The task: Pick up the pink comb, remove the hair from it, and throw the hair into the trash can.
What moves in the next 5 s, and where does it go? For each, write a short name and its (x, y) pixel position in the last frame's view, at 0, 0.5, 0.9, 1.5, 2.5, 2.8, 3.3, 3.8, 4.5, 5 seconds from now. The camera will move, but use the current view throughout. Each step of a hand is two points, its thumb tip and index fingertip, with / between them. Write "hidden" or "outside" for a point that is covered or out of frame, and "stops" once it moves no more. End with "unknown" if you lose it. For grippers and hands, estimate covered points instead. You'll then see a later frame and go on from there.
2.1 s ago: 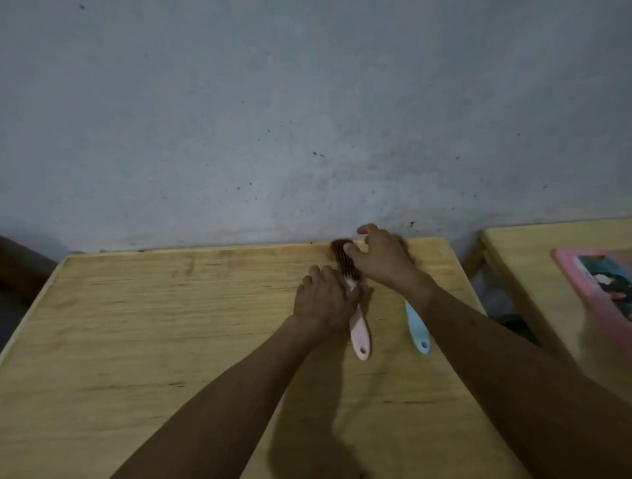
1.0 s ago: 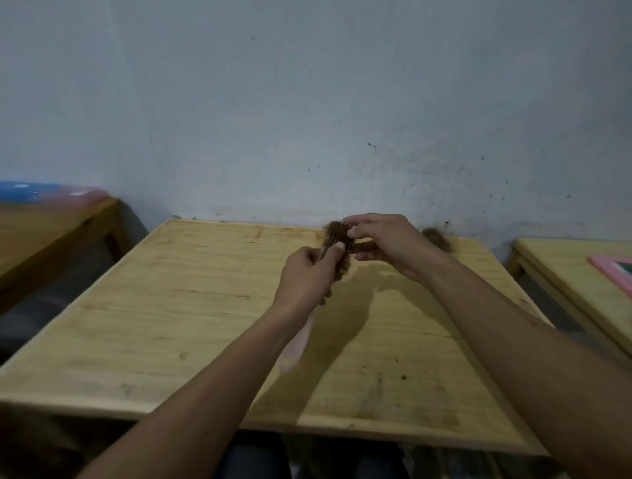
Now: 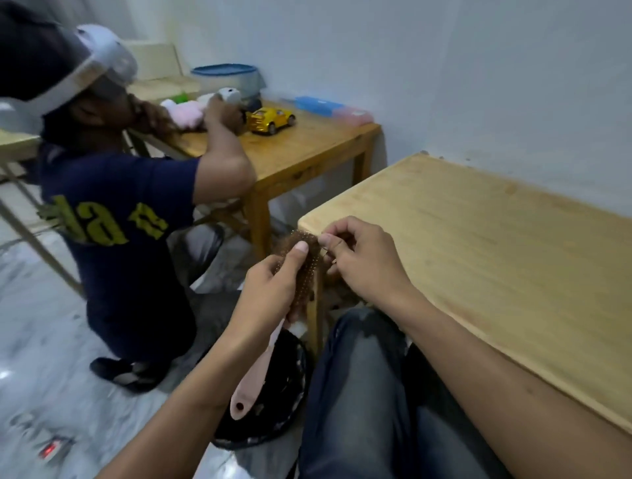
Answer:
pink comb: (278, 316) (204, 334) (211, 401) (206, 431) (204, 428) (194, 423) (200, 418) (194, 405) (189, 408) (178, 408)
clump of brown hair: (300, 259) (218, 278) (223, 342) (211, 373) (218, 363) (210, 354) (227, 352) (225, 347) (223, 346) (216, 345)
left hand: (304, 242)/(307, 274) (225, 268)/(224, 293) (215, 329)/(226, 359) (209, 364)/(211, 399) (209, 361)/(210, 402) (224, 363)/(213, 383) (224, 395)/(214, 392) (222, 376)/(214, 374) (218, 381)/(211, 381) (208, 381)/(200, 385)
right hand: (323, 236)/(322, 240) (238, 269)/(238, 264) (239, 314)/(236, 321) (217, 347)/(220, 347) (245, 312)/(245, 315) (242, 317)/(225, 306) (256, 298)/(257, 301) (224, 331)/(225, 333) (229, 330)/(229, 330) (236, 305)/(229, 303)

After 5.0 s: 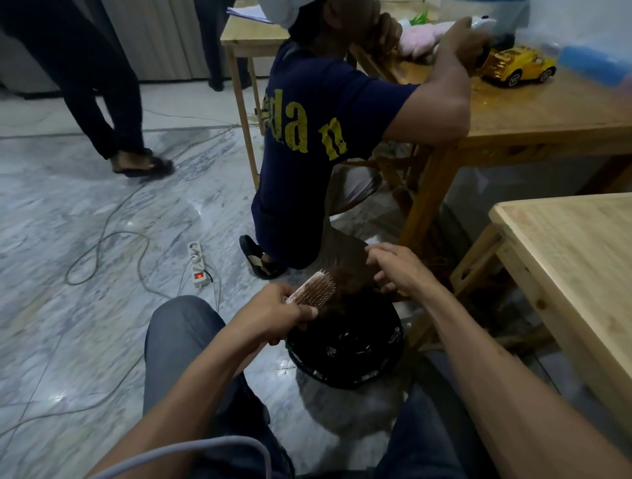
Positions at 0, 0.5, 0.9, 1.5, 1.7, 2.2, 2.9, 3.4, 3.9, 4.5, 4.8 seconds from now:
pink comb: (281, 312) (283, 309) (295, 307) (282, 300) (284, 295) (296, 295) (296, 291) (298, 291) (282, 297) (295, 289) (292, 293)
clump of brown hair: (334, 282) (352, 291) (340, 293) (353, 283) (351, 287) (342, 299) (342, 287) (341, 279) (337, 306) (331, 341) (331, 341)
left hand: (313, 309)/(305, 307) (311, 308)/(306, 303) (322, 319)/(315, 303) (290, 302)/(294, 298) (290, 298)/(295, 293) (306, 296)/(312, 292) (306, 294)/(310, 293) (307, 292)/(314, 290) (282, 308)/(291, 303) (304, 282)/(306, 285) (299, 292)/(305, 295)
right hand: (366, 257)/(361, 251) (371, 261)/(372, 259) (339, 281)/(335, 268) (395, 264)/(395, 265) (370, 277)/(362, 252) (364, 253)/(365, 261) (393, 251)/(386, 243) (361, 264)/(356, 265) (385, 241)/(393, 244) (346, 250)/(341, 251) (358, 260)/(356, 263)

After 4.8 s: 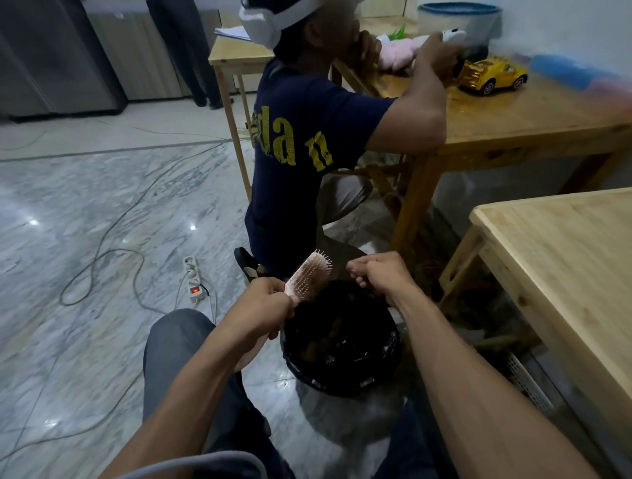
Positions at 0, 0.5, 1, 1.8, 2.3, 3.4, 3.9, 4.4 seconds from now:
pink comb: (284, 302) (285, 301) (287, 303) (278, 301) (288, 305) (292, 294) (282, 289) (298, 272)
left hand: (292, 301)/(297, 304) (292, 298)/(295, 303) (291, 302)/(297, 302) (285, 299)/(289, 302) (294, 313)/(297, 310) (298, 291)/(297, 307) (289, 285)/(287, 300) (303, 274)/(308, 286)
right hand: (349, 267)/(348, 270) (354, 256)/(348, 254) (366, 271)/(368, 276) (366, 266)/(361, 269) (363, 261)/(362, 269) (344, 246)/(346, 258) (358, 251)/(355, 262) (352, 238)/(342, 277)

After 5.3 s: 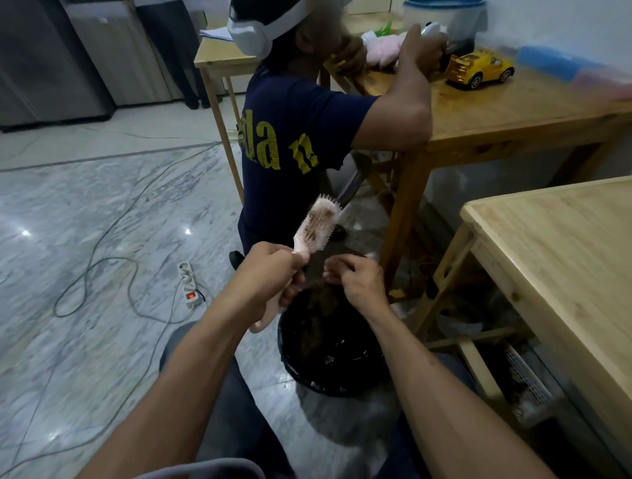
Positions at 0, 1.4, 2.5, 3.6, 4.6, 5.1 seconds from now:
pink comb: (297, 258) (289, 302) (284, 295) (276, 299) (303, 309) (296, 311)
left hand: (301, 259)/(306, 269) (294, 303)/(292, 321) (288, 292)/(286, 310) (281, 295)/(278, 310) (307, 309)/(309, 317) (298, 311)/(299, 321)
right hand: (333, 264)/(325, 266) (378, 250)/(376, 254) (383, 284)/(379, 292) (385, 295)/(389, 299) (329, 267)/(329, 270) (340, 273)/(345, 269)

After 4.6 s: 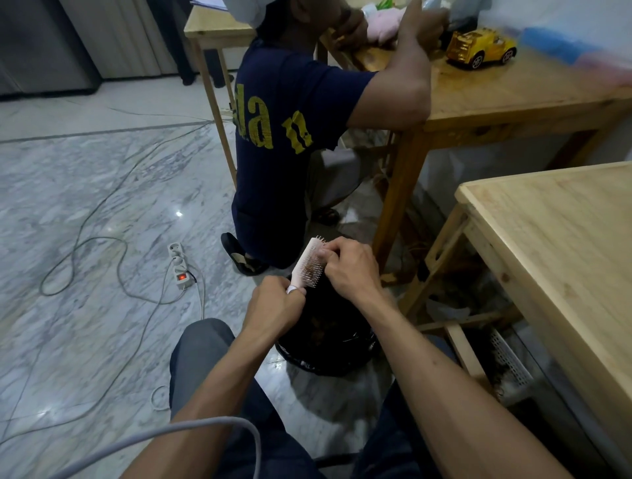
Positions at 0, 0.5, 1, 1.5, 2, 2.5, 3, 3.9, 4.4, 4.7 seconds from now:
pink comb: (294, 288) (288, 291) (280, 289) (286, 288) (284, 285) (283, 277) (258, 265) (291, 295) (312, 279) (376, 239)
left hand: (299, 289)/(300, 297) (290, 291)/(290, 300) (284, 288)/(281, 296) (290, 287)/(289, 293) (283, 288)/(284, 293) (285, 278)/(284, 279) (260, 264)/(260, 265) (296, 299)/(297, 296) (322, 283)/(317, 277) (383, 251)/(387, 231)
right hand: (322, 248)/(322, 251) (332, 254)/(338, 250) (333, 266)/(335, 266) (337, 263)/(341, 242) (323, 265)/(327, 276) (330, 260)/(327, 247) (326, 266)/(326, 279) (325, 248)/(319, 252) (356, 228)/(354, 223) (443, 181)/(439, 181)

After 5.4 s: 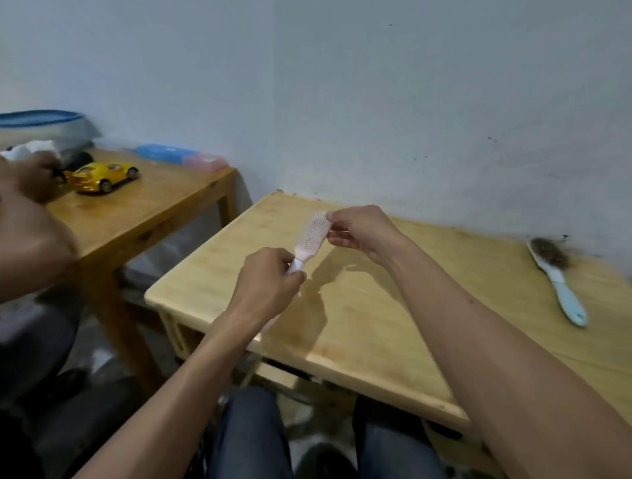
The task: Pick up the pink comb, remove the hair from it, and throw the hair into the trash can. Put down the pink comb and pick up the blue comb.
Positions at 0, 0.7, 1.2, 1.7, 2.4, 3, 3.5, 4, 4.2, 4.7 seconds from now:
pink comb: (297, 265) (327, 230) (333, 226) (334, 222) (335, 224) (335, 224) (335, 224) (335, 224) (335, 224) hidden
light blue comb: (556, 278) (556, 278) (556, 278) (556, 278) (556, 278) (548, 284) (532, 279) (456, 274) (414, 275) (314, 290)
left hand: (299, 271)/(295, 270) (329, 223)/(326, 232) (337, 221)/(331, 226) (345, 225)/(328, 217) (502, 263)/(470, 259) (579, 287)/(560, 282) (561, 287)/(543, 282) (498, 263)/(486, 278) (456, 252)/(438, 276) (346, 265)/(329, 291)
right hand: (328, 219)/(328, 224) (348, 202)/(349, 208) (350, 208)/(351, 211) (363, 199)/(366, 206) (517, 225)/(521, 234) (541, 248)/(565, 263) (535, 243)/(542, 255) (473, 225)/(476, 244) (446, 210)/(443, 235) (344, 230)/(348, 245)

